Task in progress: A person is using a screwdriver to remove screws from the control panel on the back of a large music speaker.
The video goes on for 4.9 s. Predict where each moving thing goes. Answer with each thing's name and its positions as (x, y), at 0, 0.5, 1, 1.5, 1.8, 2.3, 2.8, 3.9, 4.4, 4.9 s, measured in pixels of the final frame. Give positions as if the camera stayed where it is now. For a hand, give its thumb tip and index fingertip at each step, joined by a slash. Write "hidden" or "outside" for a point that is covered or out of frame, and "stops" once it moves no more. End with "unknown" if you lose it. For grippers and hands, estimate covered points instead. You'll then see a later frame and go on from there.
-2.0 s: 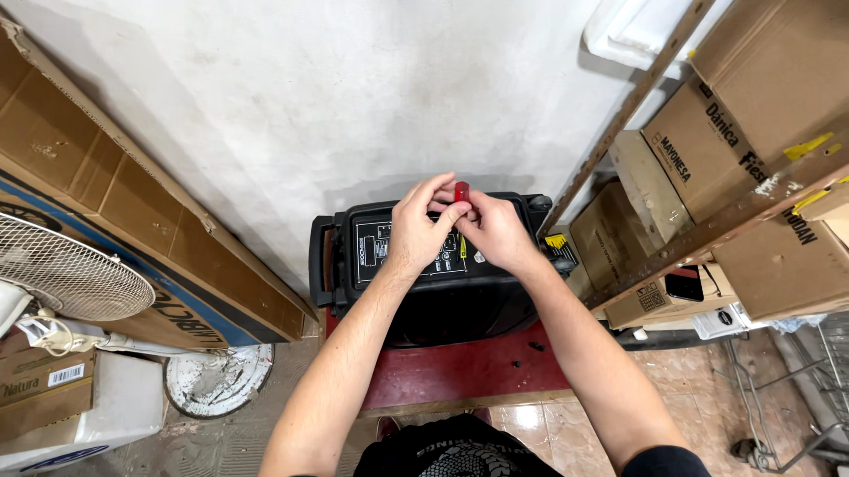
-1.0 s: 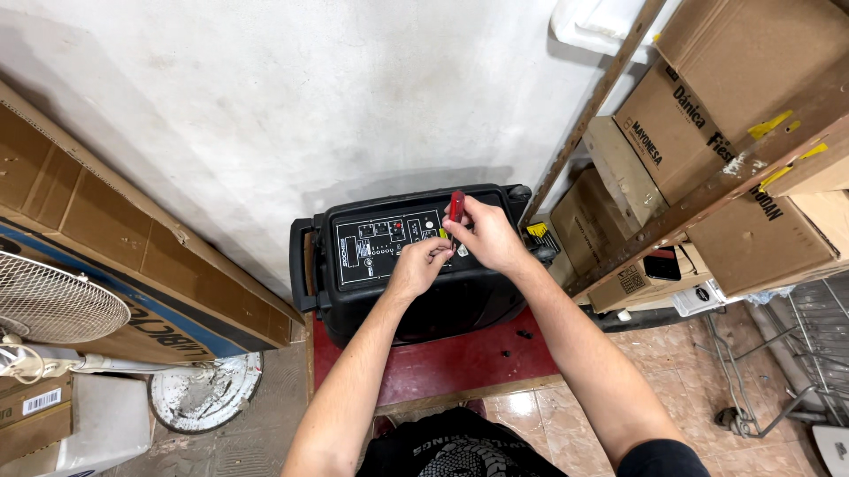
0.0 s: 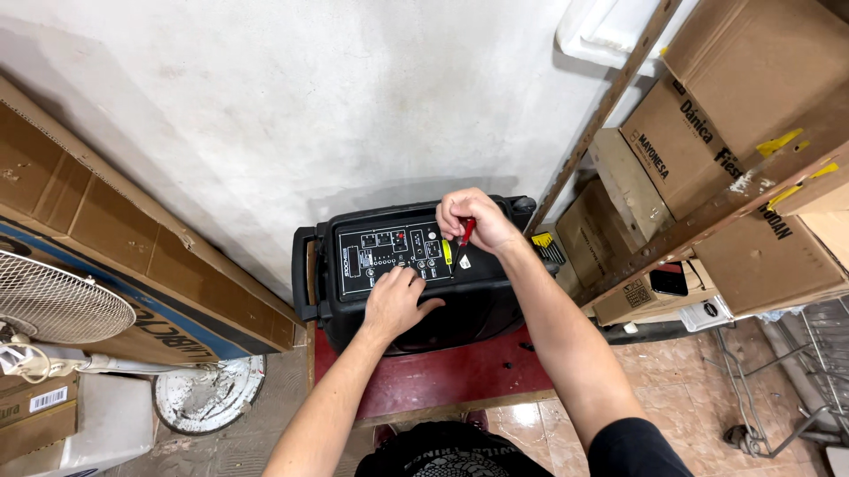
red-handled screwdriver: (466, 235) (453, 236) (454, 242) (463, 240) (456, 243) (456, 247) (451, 245) (431, 231) (423, 239) (417, 246)
left hand: (441, 301)/(421, 285) (444, 302)/(419, 294) (442, 305)/(419, 295) (445, 304)/(419, 295) (446, 306)/(419, 297) (445, 305)/(419, 297) (408, 302)/(381, 262) (407, 300)/(381, 263) (410, 320)/(383, 263) (409, 321)/(383, 263)
right hand: (451, 208)/(454, 227) (437, 211)/(451, 234) (443, 208)/(451, 232) (456, 225)/(465, 248) (446, 215)/(455, 241) (457, 207)/(454, 235) (452, 205)/(452, 232) (422, 204)/(428, 230) (404, 220)/(419, 239) (410, 212)/(411, 235)

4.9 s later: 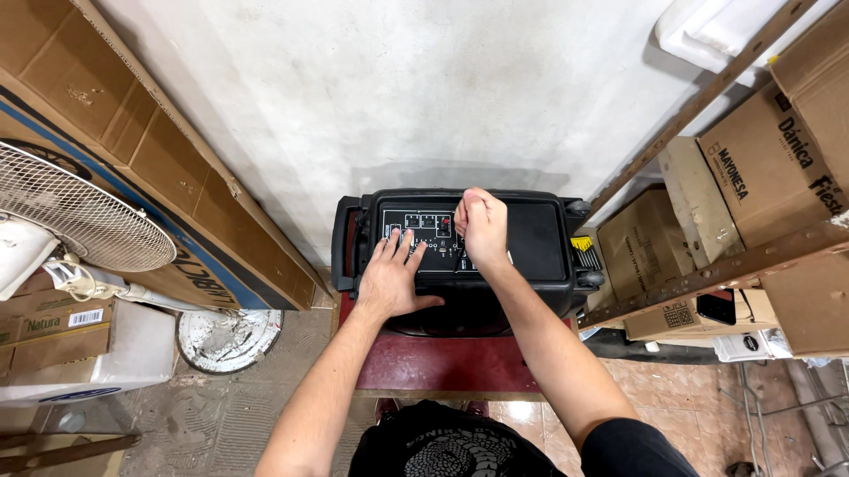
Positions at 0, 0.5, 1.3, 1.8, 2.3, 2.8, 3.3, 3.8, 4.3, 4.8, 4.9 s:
red-handled screwdriver: (467, 232) (471, 233) (473, 228) (481, 224) (480, 232) (475, 223) (477, 224) (437, 222) stops
right hand: (465, 196)/(462, 220) (458, 220)/(453, 243) (466, 201)/(467, 231) (474, 200)/(478, 231) (468, 207)/(475, 242) (470, 193)/(473, 229) (473, 194)/(473, 230) (430, 188)/(436, 223) (420, 193)/(433, 226) stops

